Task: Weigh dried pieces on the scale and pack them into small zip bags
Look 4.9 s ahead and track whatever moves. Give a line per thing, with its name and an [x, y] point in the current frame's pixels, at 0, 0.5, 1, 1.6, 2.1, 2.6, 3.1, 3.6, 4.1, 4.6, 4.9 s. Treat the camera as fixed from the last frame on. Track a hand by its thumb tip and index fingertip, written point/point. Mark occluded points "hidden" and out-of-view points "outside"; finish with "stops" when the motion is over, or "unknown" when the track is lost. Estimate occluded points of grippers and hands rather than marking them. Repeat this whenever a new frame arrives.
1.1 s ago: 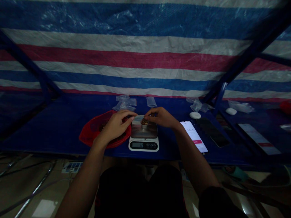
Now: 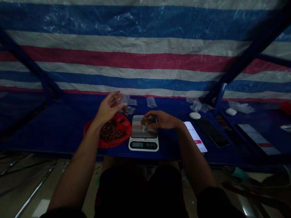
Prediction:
small clear plastic cup: [145, 123] [146, 122] [148, 117] [149, 118] [145, 113] [147, 105] [145, 123] stops
small clear zip bag: [125, 107] [131, 117] [136, 119] [136, 120] [137, 119] [135, 116] [130, 114] [141, 108] [139, 108] [138, 111] [140, 111]
left hand: [125, 104]/[121, 92] [136, 122]/[138, 108] [142, 124]/[142, 109] [143, 125]/[142, 109] [144, 122]/[142, 105] [135, 111]/[132, 98] [130, 107]/[128, 95] [146, 111]/[146, 98] [138, 103]/[138, 105] [139, 105]/[139, 107] [140, 105]/[140, 105]
right hand: [148, 128]/[144, 119] [145, 126]/[143, 121] [145, 122]/[142, 116] [144, 124]/[140, 118] [141, 116]/[138, 108] [148, 111]/[148, 99] [143, 126]/[142, 118] [148, 104]/[146, 106] [146, 104]/[147, 107] [144, 108]/[144, 110] [146, 107]/[146, 109]

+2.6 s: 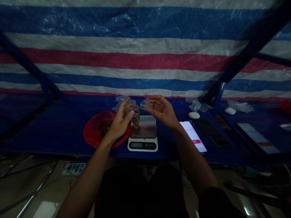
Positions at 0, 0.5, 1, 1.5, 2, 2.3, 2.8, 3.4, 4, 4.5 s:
small clear plastic cup: [145, 105] [144, 123] [145, 126] stops
small clear zip bag: [134, 116] [128, 115] [139, 109] [138, 109] [138, 112] [140, 112] [140, 113] [139, 114] [138, 110] [162, 103]
left hand: [133, 111]/[131, 98] [129, 107]/[127, 96] [144, 111]/[145, 98] [136, 104]/[137, 106] [138, 105]/[138, 107] [138, 106]/[139, 106] [139, 106]/[139, 107] [139, 107]/[140, 108] [136, 104]/[136, 105] [116, 124]/[116, 126]
right hand: [146, 111]/[147, 99] [142, 126]/[141, 118] [146, 105]/[145, 107] [145, 104]/[146, 107] [143, 109]/[143, 110] [144, 107]/[145, 110] [143, 108]/[143, 111] [140, 108]/[141, 110] [143, 107]/[145, 109] [156, 102]/[159, 104]

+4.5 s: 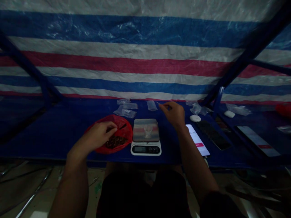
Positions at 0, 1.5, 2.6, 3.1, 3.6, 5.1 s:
small clear zip bag: [164, 107] [171, 112] stops
right hand: [159, 105]/[161, 107] [142, 111]/[141, 112] [150, 107]/[152, 113] [150, 107]/[152, 113] [150, 108]/[151, 112] [155, 124]/[154, 125]

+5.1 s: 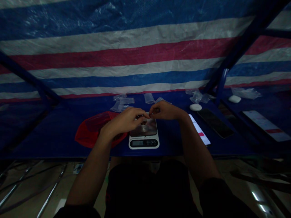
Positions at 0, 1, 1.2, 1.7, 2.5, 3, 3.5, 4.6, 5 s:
left hand: [145, 118]/[151, 120] [139, 134]/[139, 134] [138, 134]/[139, 136] [142, 121]/[143, 123] [122, 133]/[124, 127] [117, 131]/[114, 135] [101, 132]/[99, 136] [144, 119]/[147, 119] [146, 122]/[150, 123]
right hand: [151, 117]/[150, 118] [145, 113]/[143, 114] [144, 112]/[144, 114] [144, 111]/[144, 113] [143, 111]/[144, 113] [144, 110]/[145, 113] [144, 110]/[145, 113] [146, 108]/[146, 111] [146, 109]/[146, 111]

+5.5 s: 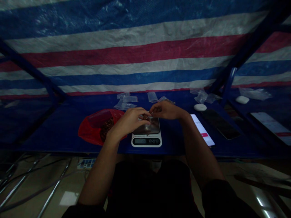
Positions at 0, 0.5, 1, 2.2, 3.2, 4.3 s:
left hand: [150, 122]/[152, 118] [151, 123]/[153, 119] [143, 118]/[146, 116] [118, 105]/[116, 110] [116, 126]/[119, 122] [126, 120]/[128, 120]
right hand: [151, 116]/[149, 116] [152, 123]/[152, 123] [146, 119]/[145, 120] [147, 121]/[146, 122] [145, 112]/[147, 114] [146, 108]/[149, 111]

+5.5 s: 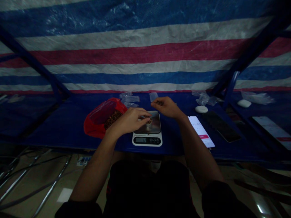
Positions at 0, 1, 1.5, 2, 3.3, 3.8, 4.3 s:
small clear plastic cup: [149, 124] [149, 124] [149, 124] [149, 124] [148, 121] [148, 117] [149, 114]
small clear zip bag: [130, 105] [130, 105] [130, 105] [130, 105] [136, 116] [138, 118] [137, 116]
left hand: [149, 119]/[154, 118] [145, 117]/[151, 118] [142, 117]/[151, 118] [137, 111]/[146, 109] [143, 123]/[144, 112] [143, 125]/[144, 112] [145, 121]/[142, 106]
right hand: [150, 105]/[152, 108] [150, 104]/[152, 108] [150, 104]/[153, 108] [155, 99]/[155, 102] [151, 128]/[147, 119] [147, 123]/[144, 117] [144, 121]/[142, 113]

